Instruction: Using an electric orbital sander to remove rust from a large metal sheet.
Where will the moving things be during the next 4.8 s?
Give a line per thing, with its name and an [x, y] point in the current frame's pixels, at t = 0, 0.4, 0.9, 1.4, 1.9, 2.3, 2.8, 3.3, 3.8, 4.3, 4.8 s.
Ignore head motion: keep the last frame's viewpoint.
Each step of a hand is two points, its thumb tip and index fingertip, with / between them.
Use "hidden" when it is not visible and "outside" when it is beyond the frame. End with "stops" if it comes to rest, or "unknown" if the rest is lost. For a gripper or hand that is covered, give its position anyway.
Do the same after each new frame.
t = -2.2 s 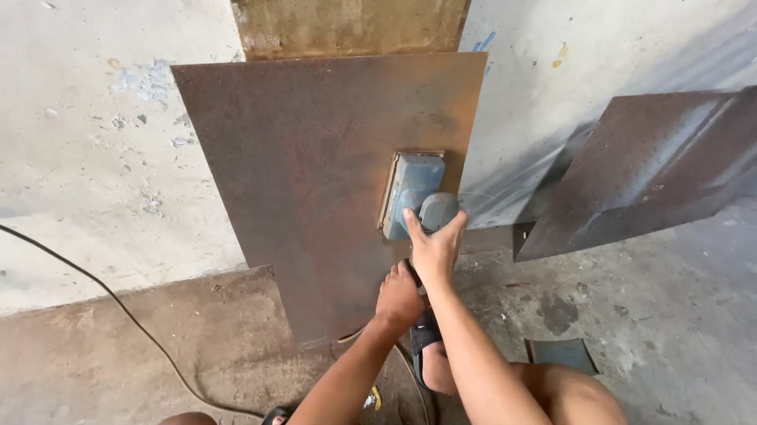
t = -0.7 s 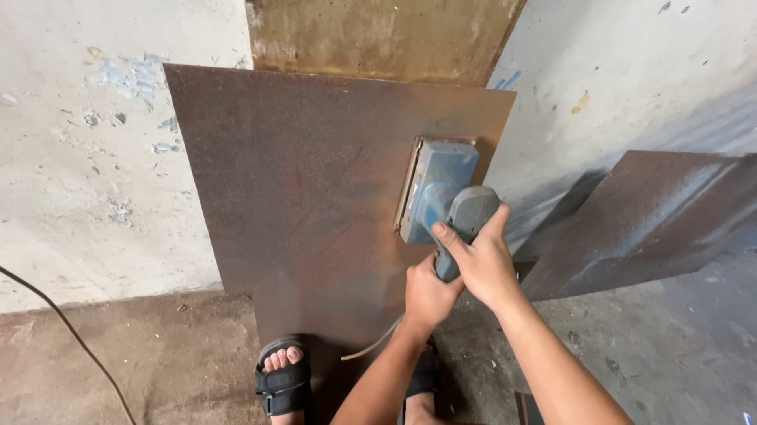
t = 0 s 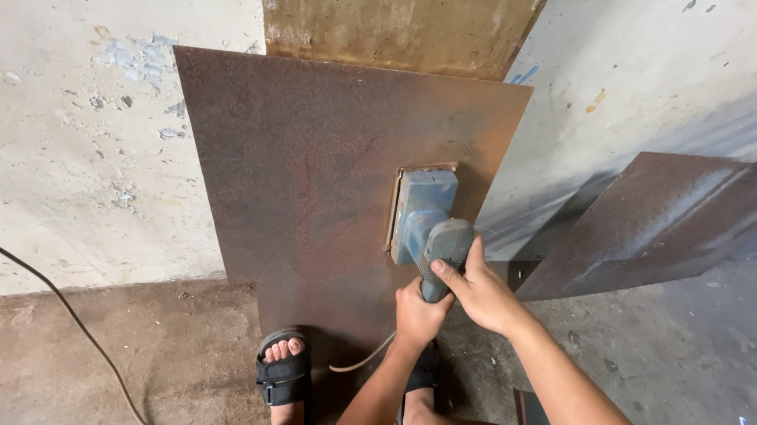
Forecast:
blue electric orbital sander: [428, 227] [432, 214] [432, 202] [431, 207] [446, 196] [454, 173] [445, 179] [453, 171] [448, 172] [462, 167] [448, 174]
left hand: [453, 297]/[439, 296] [449, 290]/[438, 288] [444, 279]/[433, 285] [448, 288]/[436, 281] [328, 316]/[307, 299] [275, 302]/[251, 291] [318, 220]/[323, 174] [342, 223]/[337, 148] [347, 198]/[337, 149] stops
right hand: [428, 254]/[473, 235] [440, 245]/[471, 231] [407, 243]/[478, 187] [407, 238]/[451, 191] [422, 213]/[462, 171] [430, 186]/[476, 138] [420, 194]/[464, 148] [428, 188]/[471, 138] [422, 192]/[460, 140] [439, 184]/[483, 130] [424, 197]/[460, 145]

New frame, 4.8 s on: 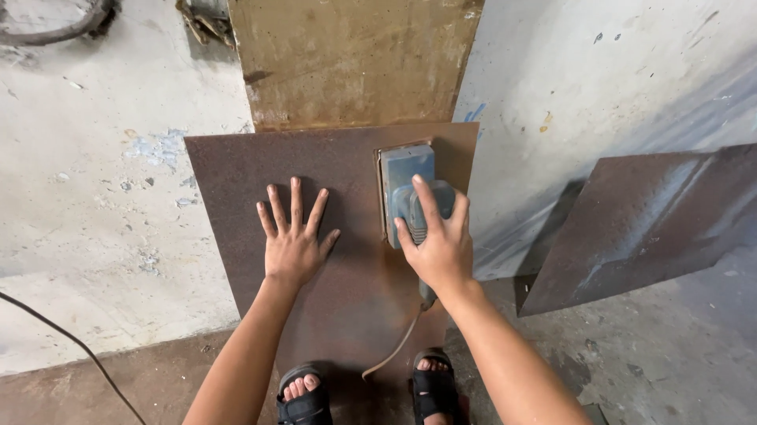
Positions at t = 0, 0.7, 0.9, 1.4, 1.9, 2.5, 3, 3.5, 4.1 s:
blue electric orbital sander: [413, 201] [424, 197] [412, 198] [413, 200] [415, 213] [423, 226] [430, 226] [442, 221] [467, 196]
right hand: [398, 222]/[417, 177] [413, 210]/[443, 165] [399, 213]/[427, 171] [401, 214]/[430, 171] [405, 228]/[425, 189] [415, 247]/[428, 210] [421, 246]/[437, 209] [434, 239]/[456, 201] [461, 206]/[500, 170]

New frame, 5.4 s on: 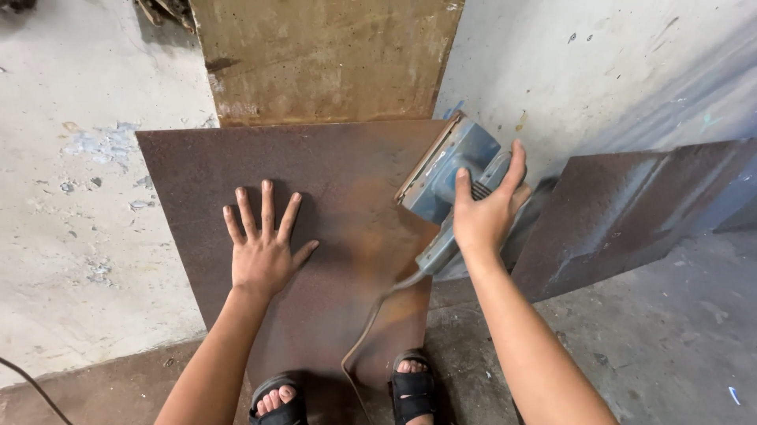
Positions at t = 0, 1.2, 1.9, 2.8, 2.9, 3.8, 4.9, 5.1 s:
blue electric orbital sander: [457, 179] [451, 183] [436, 196] [442, 224] [437, 233] [443, 233] [411, 252] [430, 245]
right hand: [460, 173]/[517, 142] [449, 178]/[506, 145] [427, 206]/[467, 165] [435, 237]/[476, 200] [426, 248]/[462, 212] [435, 246]/[479, 214] [403, 279]/[420, 243] [418, 260]/[449, 225]

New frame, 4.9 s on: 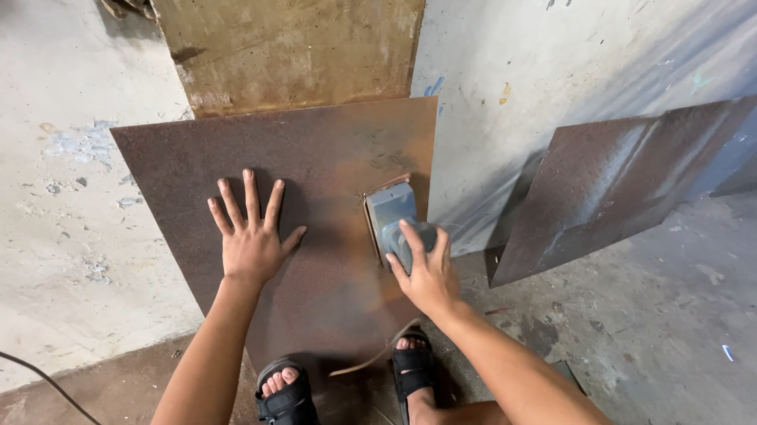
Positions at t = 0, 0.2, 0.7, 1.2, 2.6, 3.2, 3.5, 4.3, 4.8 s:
blue electric orbital sander: [397, 233] [415, 224] [416, 223] [415, 224] [400, 235] [412, 220] [411, 229] [410, 216] [411, 227]
left hand: [304, 231]/[278, 182] [304, 231]/[279, 182] [304, 231]/[280, 182] [303, 231]/[279, 183] [302, 231]/[279, 183] [301, 231]/[280, 184] [300, 231]/[279, 184] [306, 231]/[284, 187] [369, 169]/[387, 140]
right hand: [391, 259]/[405, 223] [404, 239]/[432, 203] [407, 240]/[436, 203] [406, 241]/[435, 204] [394, 259]/[409, 224] [404, 235]/[435, 198] [405, 247]/[437, 210] [402, 231]/[431, 194] [401, 250]/[422, 211]

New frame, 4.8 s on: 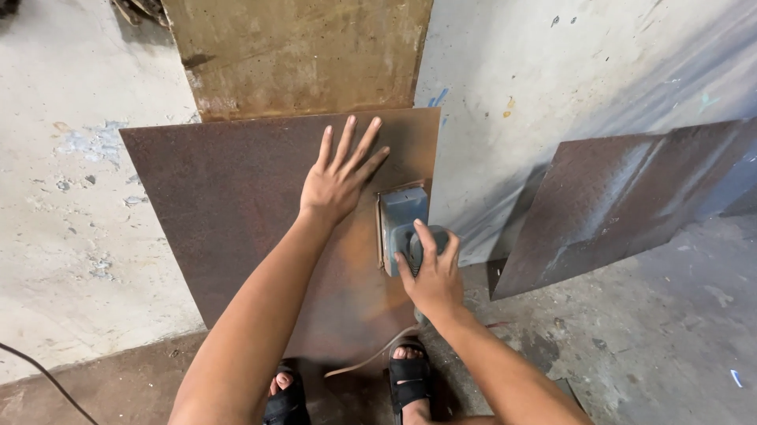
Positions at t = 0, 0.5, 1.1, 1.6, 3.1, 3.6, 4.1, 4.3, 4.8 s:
blue electric orbital sander: [408, 236] [407, 241] [420, 228] [407, 228] [381, 242] [380, 250] [390, 245] [401, 230] [398, 234]
left hand: [368, 177]/[387, 149] [327, 215]/[351, 181] [295, 347]/[276, 350] [277, 339]/[279, 331] [415, 303]/[405, 302] [415, 309]/[408, 309] [419, 308]/[411, 308] [431, 294]/[414, 291] [430, 294]/[411, 290]
right hand: [398, 259]/[419, 221] [398, 261]/[417, 226] [410, 239]/[440, 208] [397, 240]/[426, 204] [369, 265]/[388, 225] [373, 289]/[388, 241] [382, 281]/[401, 234] [394, 257]/[424, 206] [388, 266]/[420, 216]

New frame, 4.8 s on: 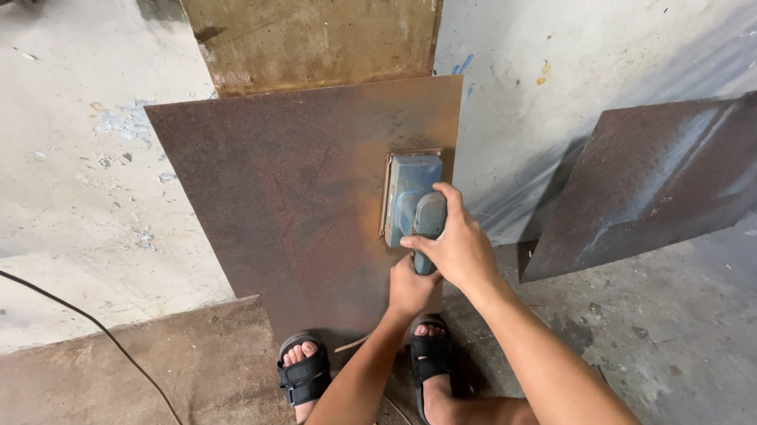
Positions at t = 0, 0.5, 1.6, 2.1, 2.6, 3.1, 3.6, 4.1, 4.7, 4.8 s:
blue electric orbital sander: [416, 208] [406, 214] [398, 238] [402, 238] [394, 243] [387, 245] [387, 246] [381, 249] [389, 233] [391, 240]
left hand: [450, 271]/[431, 266] [437, 276]/[421, 272] [426, 298]/[413, 298] [430, 298]/[416, 299] [429, 301]/[413, 295] [424, 302]/[410, 299] [422, 305]/[407, 300] [423, 302]/[405, 294] [425, 292]/[410, 284] [428, 299]/[412, 292]
right hand: [403, 239]/[438, 189] [392, 248]/[426, 196] [381, 278]/[411, 231] [385, 277]/[416, 232] [377, 286]/[405, 238] [370, 288]/[399, 241] [369, 288]/[398, 243] [366, 292]/[392, 246] [372, 270]/[405, 222] [372, 282]/[402, 232]

